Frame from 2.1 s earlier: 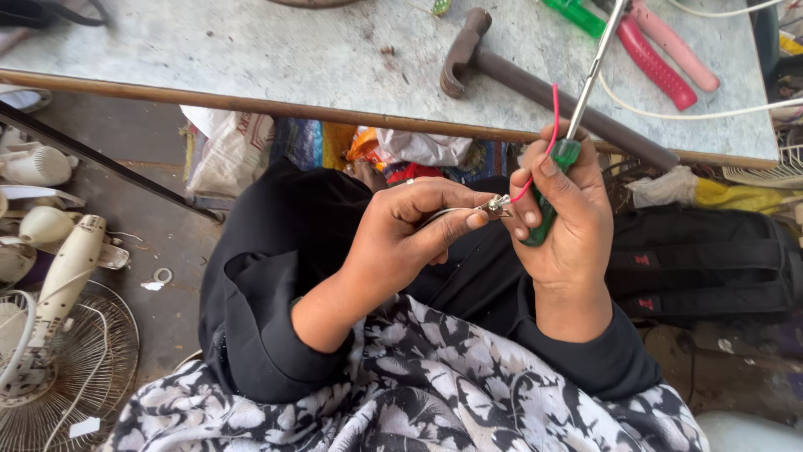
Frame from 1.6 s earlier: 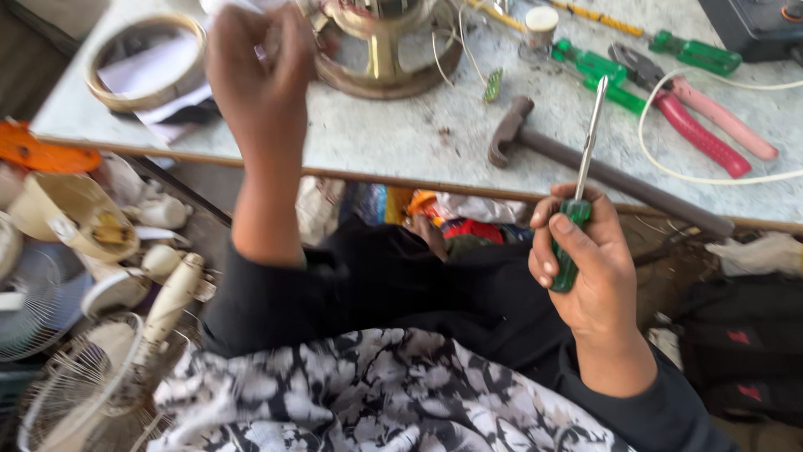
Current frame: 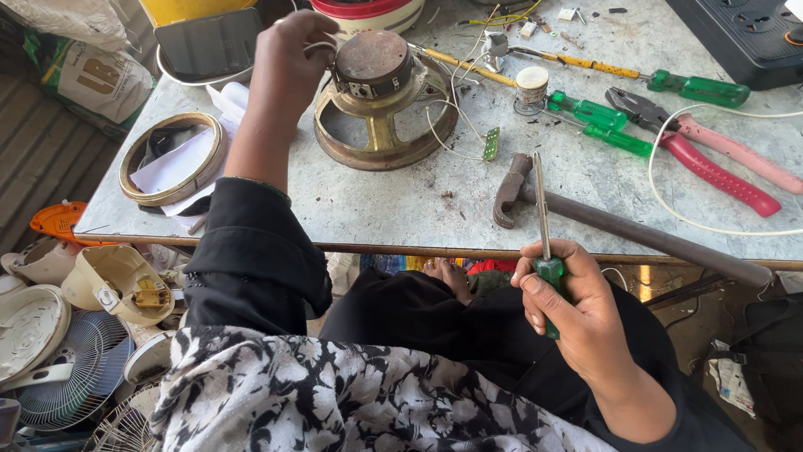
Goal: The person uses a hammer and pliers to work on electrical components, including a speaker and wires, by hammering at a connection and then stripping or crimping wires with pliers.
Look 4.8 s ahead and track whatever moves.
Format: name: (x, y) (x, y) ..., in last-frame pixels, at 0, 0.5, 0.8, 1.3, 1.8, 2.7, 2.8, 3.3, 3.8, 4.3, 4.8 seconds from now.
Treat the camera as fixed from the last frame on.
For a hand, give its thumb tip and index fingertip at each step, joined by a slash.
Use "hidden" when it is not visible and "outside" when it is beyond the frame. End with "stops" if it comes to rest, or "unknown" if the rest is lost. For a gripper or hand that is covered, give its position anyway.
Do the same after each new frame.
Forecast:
small metal connector with red and white wires: (327, 49) (326, 50) (301, 32) (322, 38) (327, 45) (293, 27) (303, 29) (324, 48) (335, 50) (354, 57) (360, 62)
left hand: (326, 47)/(329, 27) (325, 49)/(332, 28) (298, 31)/(306, 16) (320, 35)/(321, 27) (331, 32)/(324, 33) (286, 33)/(288, 17) (298, 34)/(297, 17) (324, 55)/(324, 47) (334, 50)/(329, 51) (349, 63)/(351, 48) (359, 69)/(356, 51)

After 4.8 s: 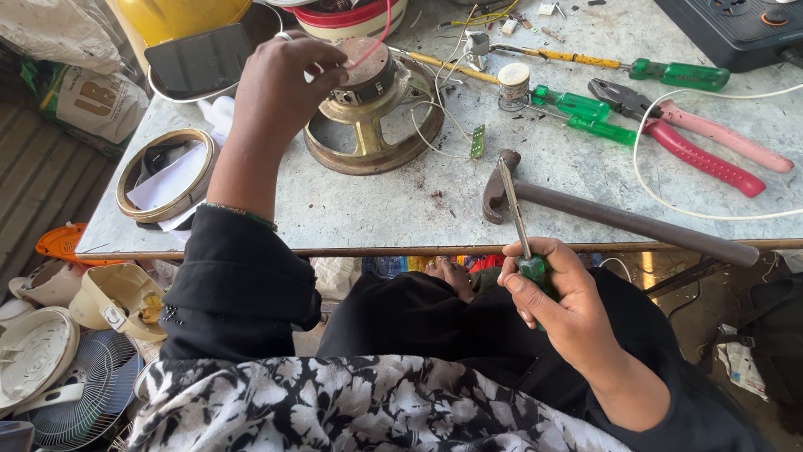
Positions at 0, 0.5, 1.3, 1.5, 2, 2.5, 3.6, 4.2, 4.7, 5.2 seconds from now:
green-handled screwdriver: (528, 257) (529, 258) (529, 259) (528, 258) (528, 259) (527, 258) (514, 288) (602, 146) stops
small metal connector with red and white wires: (345, 68) (356, 86) (374, 89) (377, 86) (381, 85) (378, 99) (389, 268) (440, 295) (465, 267) (632, 153)
small green and orange circuit board with white wires: (477, 142) (477, 142) (477, 142) (477, 142) (477, 142) (477, 142) (477, 142) (477, 142) (477, 142) (466, 119)
left hand: (344, 75)/(341, 58) (349, 86)/(352, 78) (368, 95)/(360, 87) (369, 95)/(362, 84) (367, 99)/(372, 91) (372, 109)/(371, 90) (382, 282)/(400, 263) (421, 304)/(426, 283) (445, 268)/(448, 249) (467, 128)/(458, 126)
right hand: (514, 282)/(509, 254) (514, 282)/(508, 255) (513, 282)/(508, 255) (513, 283)/(507, 256) (512, 284)/(506, 256) (509, 284)/(503, 257) (497, 307)/(496, 277) (597, 157)/(605, 124) (493, 283)/(482, 259) (637, 179)/(642, 155)

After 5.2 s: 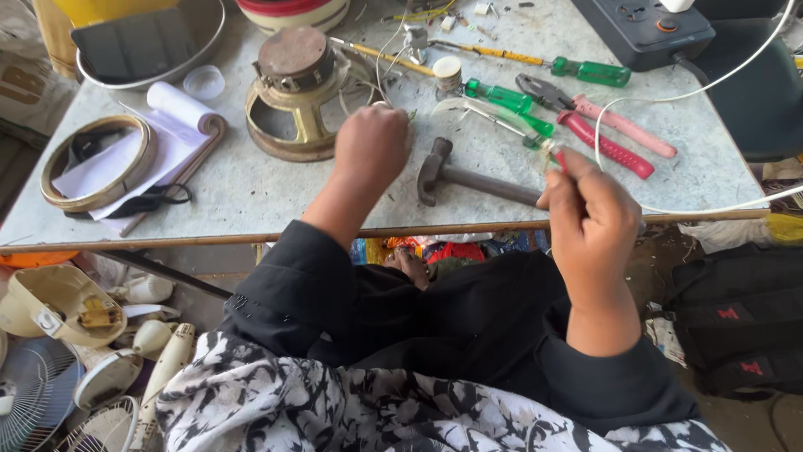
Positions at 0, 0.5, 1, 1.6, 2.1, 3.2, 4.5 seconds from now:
small metal connector with red and white wires: (548, 151) (502, 173) stops
small green and orange circuit board with white wires: (409, 118) (368, 160) (391, 317) (402, 297) (358, 274) (412, 333) (553, 333)
left hand: (410, 127)/(402, 125) (352, 183)/(367, 176) (380, 331)/(379, 307) (403, 325)/(406, 285) (361, 290)/(354, 259) (414, 337)/(404, 315) (449, 325)/(452, 288)
right hand: (551, 174)/(555, 152) (488, 208)/(527, 142) (426, 338)/(418, 314) (428, 330)/(413, 340) (423, 339)/(416, 319) (429, 330)/(425, 318) (556, 349)/(539, 333)

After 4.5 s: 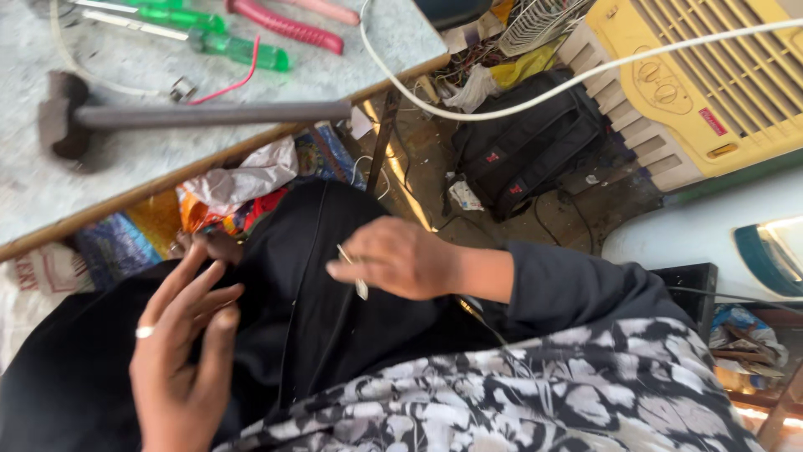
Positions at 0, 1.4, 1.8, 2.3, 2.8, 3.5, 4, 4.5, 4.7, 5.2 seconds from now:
small metal connector with red and white wires: (182, 90) (182, 90) (182, 90) (182, 90) (182, 90) (179, 110) (171, 124) (175, 125) (152, 138) (163, 129)
claw hammer: (163, 117) (163, 117) (163, 117) (167, 133) (123, 4) (208, 21) (245, 56) (293, 9) (212, 140) (246, 124)
left hand: (228, 311)/(212, 268) (211, 298)/(185, 258) (194, 305)/(178, 275) (192, 312)/(186, 290) (186, 305)/(164, 311) (155, 140)/(152, 136) (151, 150)/(152, 143) (156, 146)/(160, 141) (159, 149)/(161, 144) (161, 151)/(159, 145)
right hand: (358, 275)/(330, 269) (444, 211)/(436, 191) (378, 203)/(369, 192) (240, 147)/(224, 111) (259, 80)/(248, 52) (308, 124)/(280, 52) (328, 136)/(305, 80) (367, 116)/(371, 43) (312, 172)/(281, 131) (331, 157)/(309, 126)

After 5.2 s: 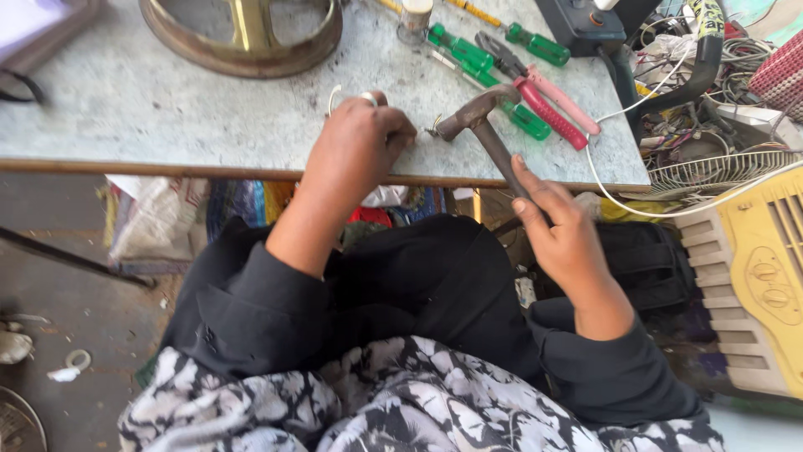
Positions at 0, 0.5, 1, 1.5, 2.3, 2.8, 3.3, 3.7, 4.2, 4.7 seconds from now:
small metal connector with red and white wires: (433, 128) (422, 126) (431, 137) (426, 145) (429, 136) (426, 128) (421, 133) (433, 118) (409, 125) (406, 116)
claw hammer: (497, 153) (486, 144) (511, 136) (488, 154) (487, 141) (532, 139) (496, 159) (497, 155) (502, 157) (481, 156)
left hand: (410, 140)/(409, 135) (407, 138)/(408, 135) (417, 151)/(425, 97) (416, 156)/(415, 69) (414, 149)/(419, 71) (407, 136)/(411, 101) (404, 147)/(406, 141) (414, 140)/(400, 148) (400, 139)/(395, 123) (392, 118)/(372, 126)
right hand: (518, 204)/(518, 173) (523, 193)/(523, 155) (525, 196)/(533, 152) (513, 202)/(513, 155) (515, 210)/(506, 193) (545, 201)/(557, 152) (519, 212)/(522, 169) (519, 212)/(523, 167) (528, 213)/(530, 168) (504, 217)/(506, 172)

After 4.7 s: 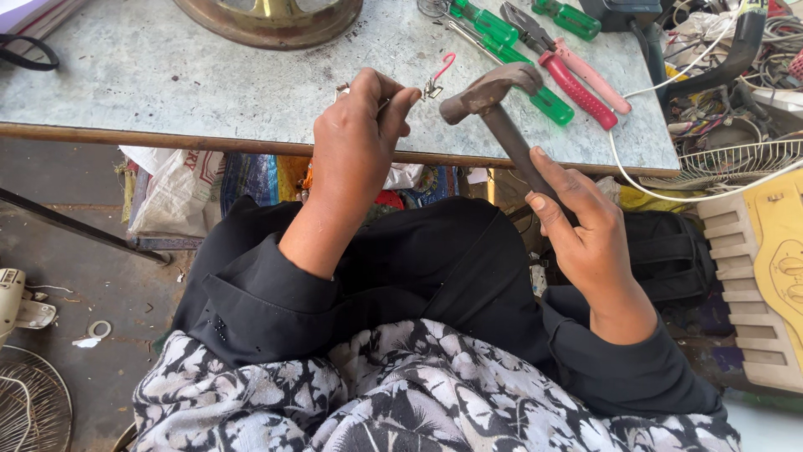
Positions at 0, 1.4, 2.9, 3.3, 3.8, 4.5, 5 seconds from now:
small metal connector with red and white wires: (432, 90) (437, 112) (443, 106) (442, 111) (430, 109) (435, 109) (401, 119)
claw hammer: (508, 136) (562, 104) (481, 117) (520, 107) (473, 127) (626, 96) (496, 77)
left hand: (417, 92)/(395, 101) (402, 119)/(397, 119) (408, 110)/(402, 112) (404, 111)/(397, 112) (402, 117)/(395, 118) (398, 110)/(387, 110) (358, 110)/(348, 104)
right hand: (530, 201)/(535, 153) (566, 184)/(584, 136) (504, 185)/(500, 138) (530, 189)/(523, 158) (509, 202)/(506, 155) (573, 187)/(604, 132) (526, 142)/(518, 96)

